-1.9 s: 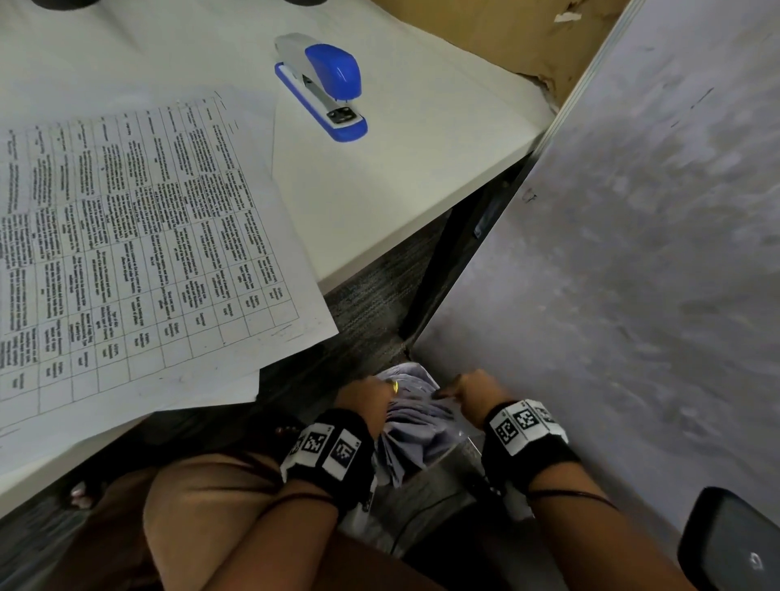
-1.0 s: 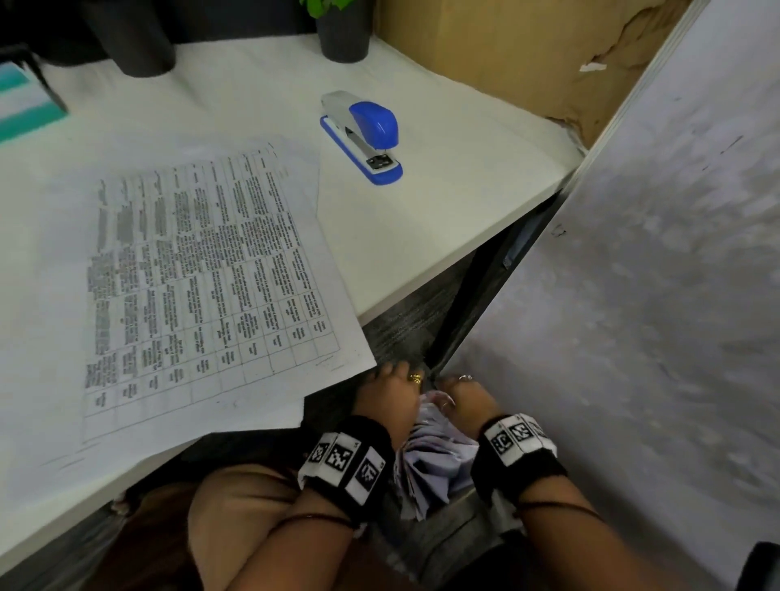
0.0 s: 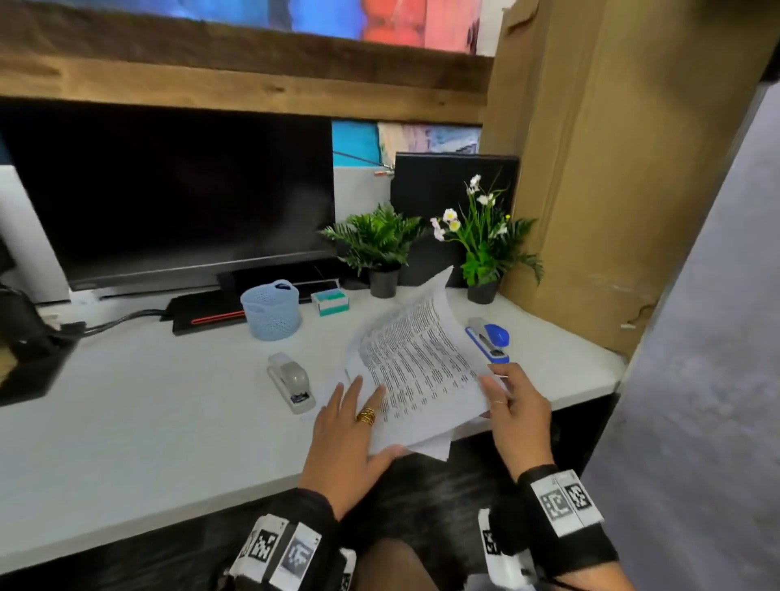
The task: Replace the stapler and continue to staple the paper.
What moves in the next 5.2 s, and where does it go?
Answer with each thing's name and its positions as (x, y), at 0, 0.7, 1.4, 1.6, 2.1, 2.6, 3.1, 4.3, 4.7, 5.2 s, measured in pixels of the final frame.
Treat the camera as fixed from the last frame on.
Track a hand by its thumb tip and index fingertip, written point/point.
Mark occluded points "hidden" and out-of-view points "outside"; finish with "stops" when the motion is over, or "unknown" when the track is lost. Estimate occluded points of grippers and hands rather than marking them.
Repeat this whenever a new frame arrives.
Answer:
printed paper sheets: (414, 366) (266, 468) (261, 497) (268, 508) (268, 493) (269, 498) (271, 499) (264, 528) (363, 479) (391, 488)
grey stapler: (291, 383) (287, 371) (284, 361) (287, 346) (302, 347) (298, 356) (304, 360) (280, 400) stops
left hand: (408, 441)/(385, 377) (247, 386)/(225, 360) (198, 414)/(190, 380) (196, 394)/(192, 409) (219, 384)/(208, 412) (235, 387)/(222, 418) (244, 391)/(239, 412) (189, 424)/(190, 443) (336, 455)/(336, 448) (395, 457)/(390, 448)
right hand: (486, 377)/(482, 373) (321, 317)/(316, 334) (274, 374)/(291, 352) (267, 320)/(274, 331) (290, 320)/(298, 314) (285, 318)/(289, 330) (294, 313)/(288, 330) (239, 383)/(258, 371) (371, 412)/(362, 406) (428, 412)/(423, 403)

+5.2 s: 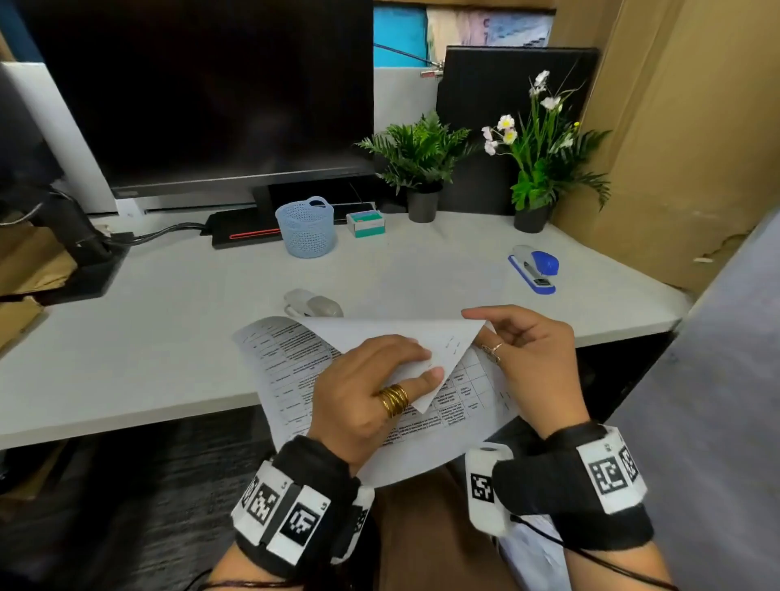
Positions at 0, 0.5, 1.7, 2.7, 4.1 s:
printed paper sheets: (420, 402) (554, 423) (561, 464) (548, 488) (570, 491)
left hand: (430, 365)/(424, 358) (531, 368)/(551, 357) (536, 567)/(530, 531) (528, 568)/(535, 530) (557, 505)/(551, 484)
right hand: (467, 327)/(464, 315) (592, 417)/(583, 428) (627, 464)/(616, 464) (613, 470)/(595, 471) (615, 488)/(608, 489)

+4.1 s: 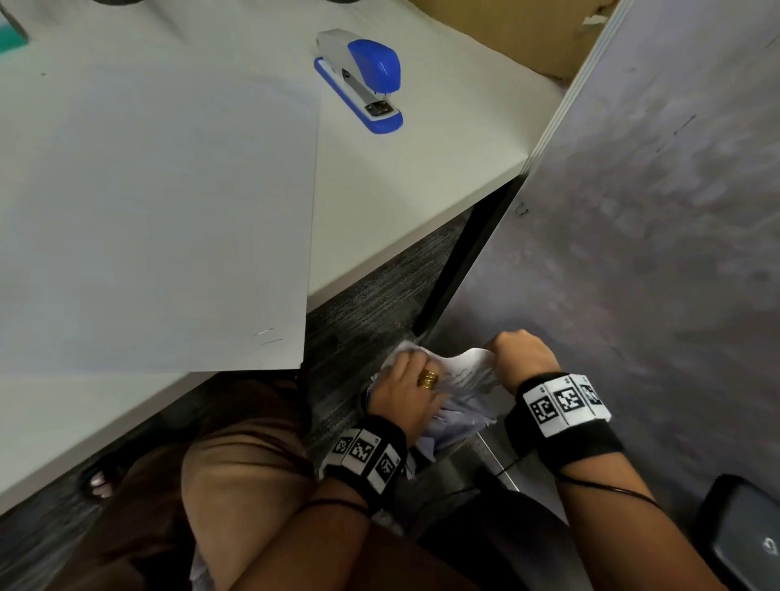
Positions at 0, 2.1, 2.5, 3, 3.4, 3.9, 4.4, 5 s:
blank white paper sheets: (158, 219) (158, 219) (158, 219) (158, 219) (158, 219) (158, 219) (197, 196) outside

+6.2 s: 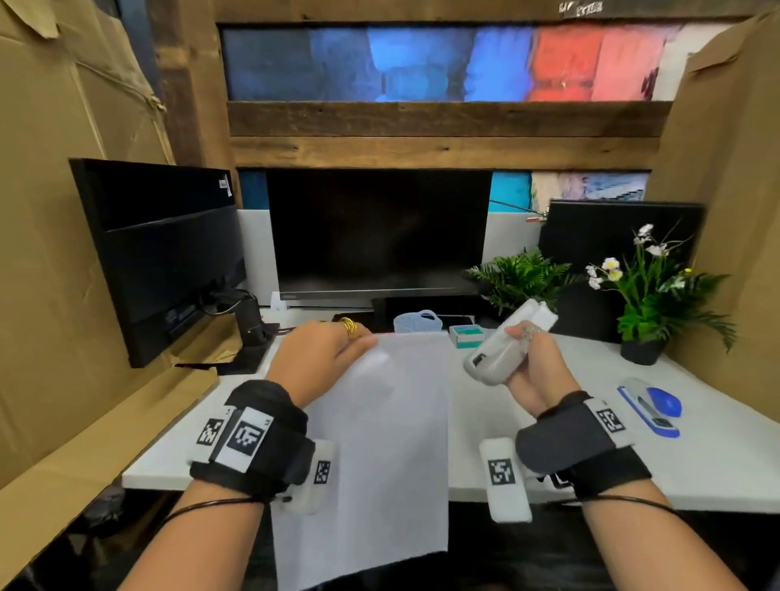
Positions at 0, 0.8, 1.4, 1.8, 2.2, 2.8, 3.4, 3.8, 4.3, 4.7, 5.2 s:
blank white paper sheets: (378, 451) (417, 489) (409, 495) (409, 499) (412, 507) (417, 505) (442, 506) (465, 514) (472, 505) (495, 498) (522, 486)
grey stapler: (509, 342) (526, 355) (511, 363) (512, 362) (521, 370) (524, 371) (552, 398) (594, 415) (600, 399) (618, 404) (618, 404)
left hand: (375, 332)/(373, 335) (443, 372)/(433, 370) (448, 369)/(439, 365) (458, 375)/(449, 375) (457, 384)/(450, 383) (465, 389)/(457, 389) (491, 391)/(482, 388) (509, 390)/(501, 388) (508, 384)/(501, 382) (521, 386)/(512, 374) (553, 418)/(550, 420)
right hand: (503, 331)/(504, 319) (528, 333)/(529, 326) (508, 327)/(500, 338) (500, 325)/(492, 341) (526, 331)/(513, 347) (536, 333)/(526, 350) (526, 377)/(542, 388) (590, 412)/(600, 409) (591, 370)/(611, 376) (559, 404)/(559, 388) (608, 446)/(601, 446)

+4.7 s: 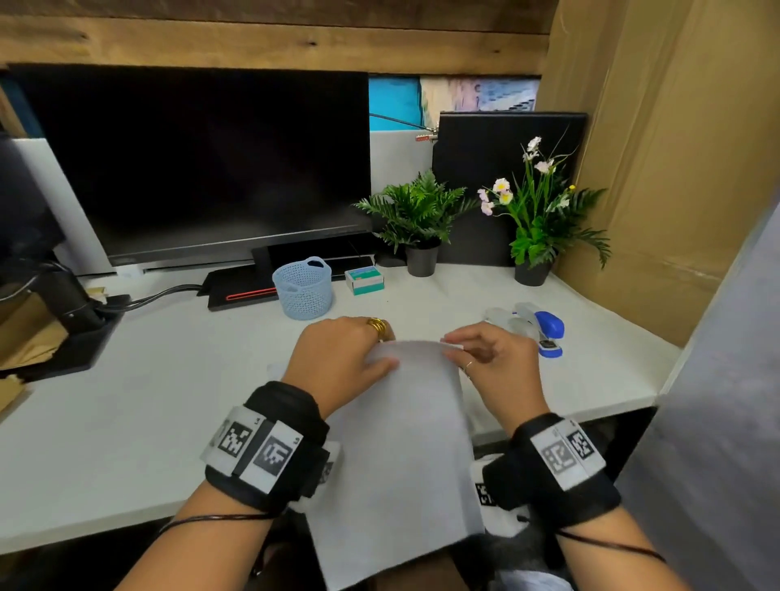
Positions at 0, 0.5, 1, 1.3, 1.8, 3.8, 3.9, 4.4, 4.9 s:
blank white paper sheets: (396, 451) (424, 449) (530, 549) outside outside outside outside outside outside
left hand: (404, 344)/(396, 329) (432, 385)/(432, 383) (528, 493)/(527, 490) (517, 529)/(518, 532) (550, 545)/(554, 539) outside outside (570, 572)/outside outside/(562, 578)
right hand: (447, 355)/(444, 339) (491, 402)/(484, 404) (575, 528)/(549, 509) outside/(625, 578) (647, 571)/(602, 553) outside outside outside outside

